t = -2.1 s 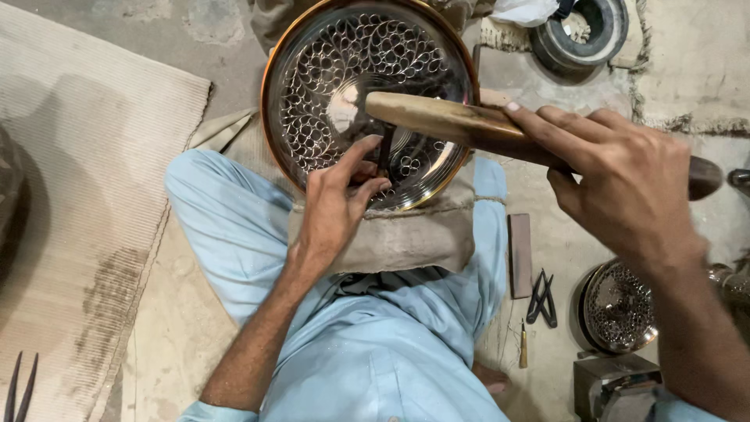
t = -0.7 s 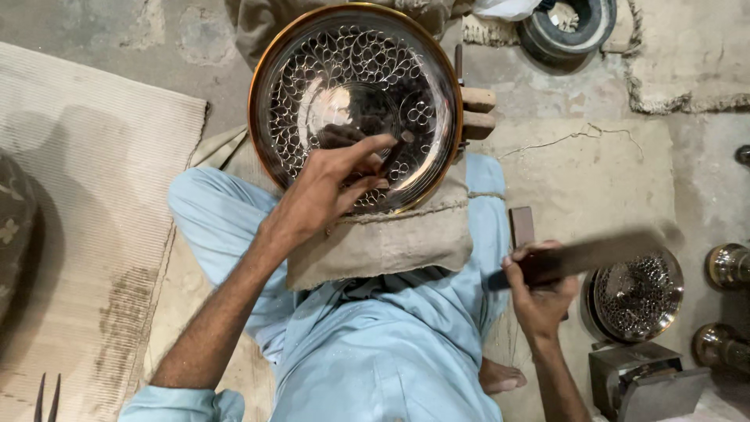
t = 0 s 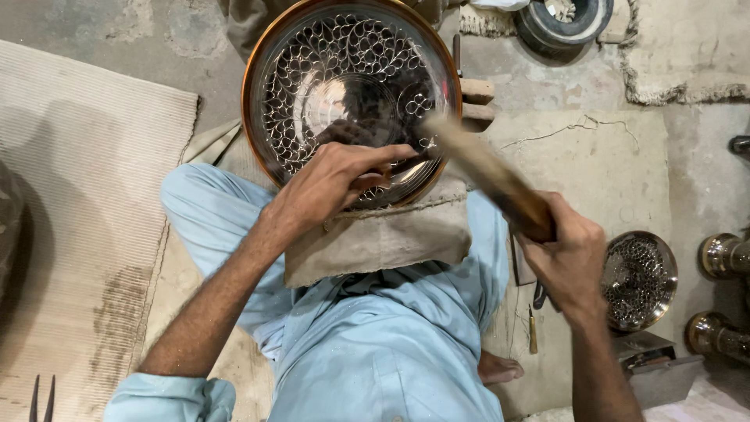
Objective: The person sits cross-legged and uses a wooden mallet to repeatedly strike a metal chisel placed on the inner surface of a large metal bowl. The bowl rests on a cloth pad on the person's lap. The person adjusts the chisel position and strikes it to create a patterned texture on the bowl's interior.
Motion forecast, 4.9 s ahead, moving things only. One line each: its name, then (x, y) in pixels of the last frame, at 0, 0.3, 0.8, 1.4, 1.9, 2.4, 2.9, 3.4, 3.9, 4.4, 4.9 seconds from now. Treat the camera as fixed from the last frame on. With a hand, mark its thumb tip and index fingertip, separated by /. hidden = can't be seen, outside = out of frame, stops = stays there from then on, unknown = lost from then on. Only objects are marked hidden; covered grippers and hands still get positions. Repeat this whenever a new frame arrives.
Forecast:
wooden mallet: (502, 190) (549, 213) (494, 225) (519, 252) (549, 209) (554, 165) (538, 163) (469, 129) (425, 81) (481, 110) (430, 79)
metal chisel: (410, 163) (415, 178) (420, 176) (420, 197) (408, 176) (395, 161) (386, 158) (338, 146) (338, 148) (348, 143) (342, 144)
left hand: (371, 185)/(411, 151) (383, 183)/(421, 164) (390, 181)/(428, 163) (389, 179)/(430, 179) (376, 173)/(415, 163) (349, 180)/(395, 144) (360, 183)/(383, 146) (355, 170)/(327, 127) (361, 169)/(328, 128) (354, 164)/(341, 130) (361, 162)/(335, 128)
right hand: (509, 220)/(524, 205) (500, 237)/(518, 228) (486, 259)/(503, 246) (486, 252)/(503, 250) (490, 236)/(507, 227) (494, 210)/(510, 193) (498, 206)/(512, 184) (511, 178)/(510, 124) (484, 111)/(449, 57) (511, 123)/(477, 73) (483, 105)/(441, 55)

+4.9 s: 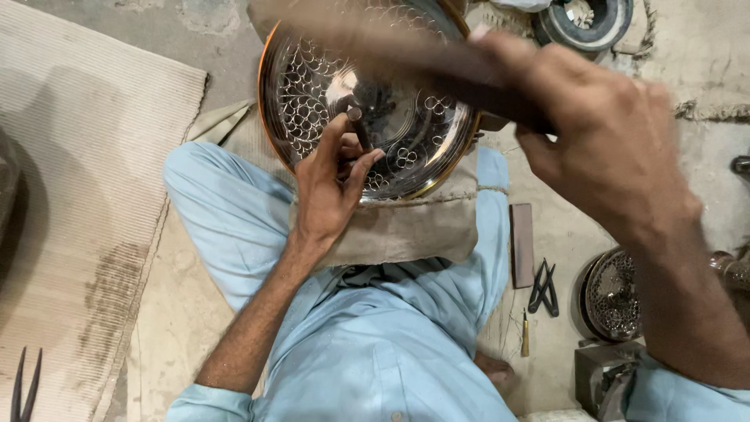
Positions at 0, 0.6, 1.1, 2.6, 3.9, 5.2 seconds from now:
wooden mallet: (469, 73) (507, 109) (514, 151) (587, 185) (544, 158) (463, 68)
metal chisel: (361, 132) (386, 130) (427, 152) (426, 165) (391, 140) (373, 117)
left hand: (378, 153)/(355, 116) (383, 155)/(384, 107) (395, 171)/(431, 140) (401, 163)/(438, 153) (382, 166)/(397, 123) (380, 146)/(361, 102)
right hand: (521, 104)/(487, 48) (541, 120)/(517, 78) (537, 183)/(553, 158) (512, 203)/(525, 192) (509, 176)/(518, 151) (516, 95)/(503, 46)

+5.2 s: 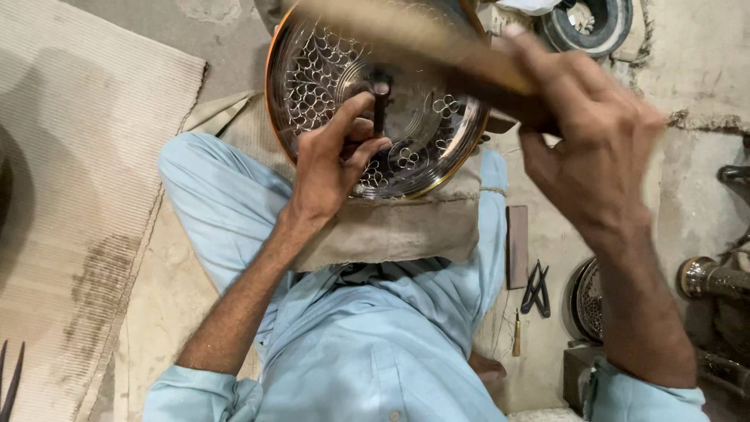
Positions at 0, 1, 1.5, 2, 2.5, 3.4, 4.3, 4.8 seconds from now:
wooden mallet: (475, 68) (546, 189) (512, 174) (566, 226) (566, 182) (526, 117) (521, 119) (489, 85)
metal chisel: (380, 114) (428, 146) (432, 153) (439, 167) (432, 151) (403, 119) (375, 106) (369, 109)
left hand: (384, 144)/(369, 99) (404, 158)/(440, 135) (402, 152)/(444, 142) (412, 149)/(448, 153) (402, 148)/(441, 135) (385, 147)/(402, 100) (377, 134)/(374, 86) (377, 131)/(365, 87)
right hand: (524, 97)/(516, 48) (530, 188)/(543, 167) (522, 210)/(541, 183) (511, 206)/(522, 194) (516, 195)/(540, 178) (548, 156)/(565, 105) (546, 174)/(553, 124) (549, 117)/(546, 62)

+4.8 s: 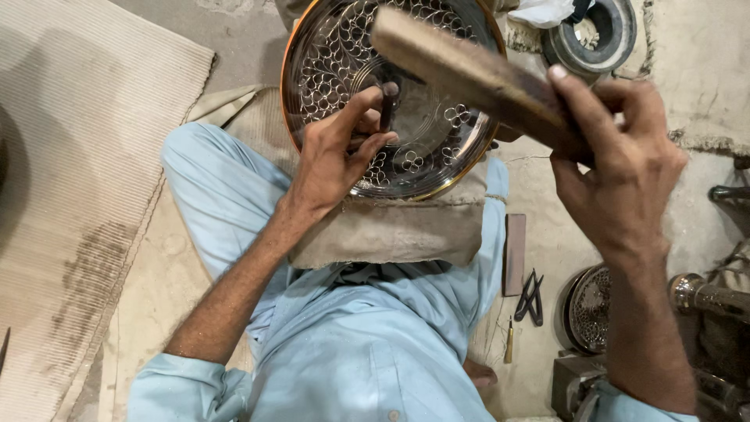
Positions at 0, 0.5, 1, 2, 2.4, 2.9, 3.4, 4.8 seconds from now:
wooden mallet: (510, 96) (537, 101) (528, 119) (568, 157) (522, 144) (532, 114) (534, 103) (530, 113)
metal chisel: (387, 111) (392, 110) (414, 113) (437, 138) (430, 128) (416, 109) (402, 105) (419, 112)
left hand: (392, 134)/(386, 89) (394, 135)/(390, 88) (395, 136)/(418, 90) (401, 149)/(444, 126) (401, 144)/(436, 114) (395, 138)/(411, 93) (392, 132)/(399, 85) (392, 137)/(419, 94)
right hand: (565, 132)/(570, 78) (567, 110)/(547, 56) (568, 144)/(565, 101) (531, 196)/(574, 163) (546, 185)/(562, 144) (560, 147)/(563, 98) (566, 131)/(566, 77) (560, 166)/(580, 109)

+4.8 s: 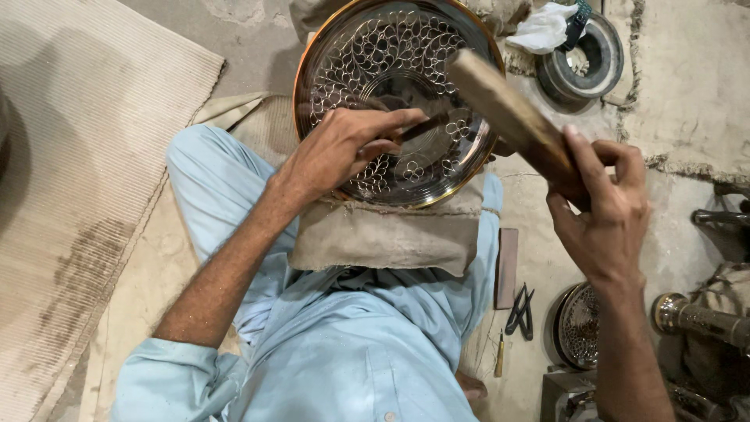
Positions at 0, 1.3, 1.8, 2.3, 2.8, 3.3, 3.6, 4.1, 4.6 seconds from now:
wooden mallet: (527, 135) (573, 153) (497, 173) (499, 135) (483, 117) (544, 119) (551, 147) (549, 166) (545, 172)
metal chisel: (422, 128) (441, 151) (439, 153) (417, 131) (388, 127) (440, 137) (451, 144) (453, 147) (448, 149)
left hand: (395, 150)/(423, 112) (409, 163)/(450, 142) (411, 161)/(455, 137) (391, 145)/(424, 116) (393, 150)/(386, 106) (419, 155)/(444, 121) (421, 164)/(455, 132) (423, 163)/(462, 127) (417, 162)/(452, 133)
right hand: (554, 185)/(574, 134) (498, 227)/(516, 215) (504, 217)/(527, 204) (533, 186)/(544, 155) (540, 156)/(536, 118) (533, 180)/(569, 157) (526, 205)/(558, 187) (533, 209)/(560, 196) (525, 213)/(551, 203)

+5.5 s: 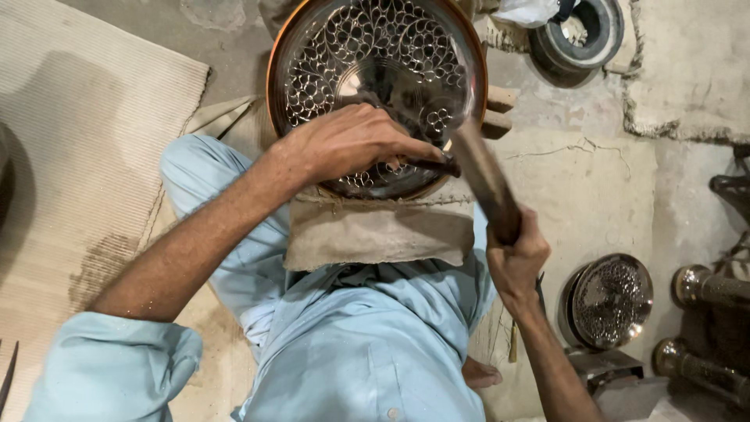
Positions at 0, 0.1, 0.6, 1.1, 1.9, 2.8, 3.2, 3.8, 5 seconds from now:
wooden mallet: (489, 188) (545, 219) (566, 138) (542, 95) (484, 68) (501, 99) (507, 123) (577, 109) (555, 214)
metal chisel: (432, 165) (431, 169) (413, 135) (385, 118) (366, 118) (413, 123) (414, 128) (414, 133) (429, 173)
left hand: (404, 153)/(439, 150) (408, 156)/(443, 154) (385, 148)/(420, 121) (379, 145)/(382, 96) (377, 146)/(360, 102) (391, 150)/(409, 110) (387, 147)/(411, 112) (390, 152)/(417, 111) (405, 165)/(439, 157)
right hand: (496, 225)/(509, 212) (502, 218)/(505, 231) (500, 195)/(523, 177) (527, 147)/(571, 97) (511, 108)/(501, 64) (538, 153)/(547, 101) (547, 161)/(553, 125) (531, 173)/(557, 136) (502, 212)/(517, 207)

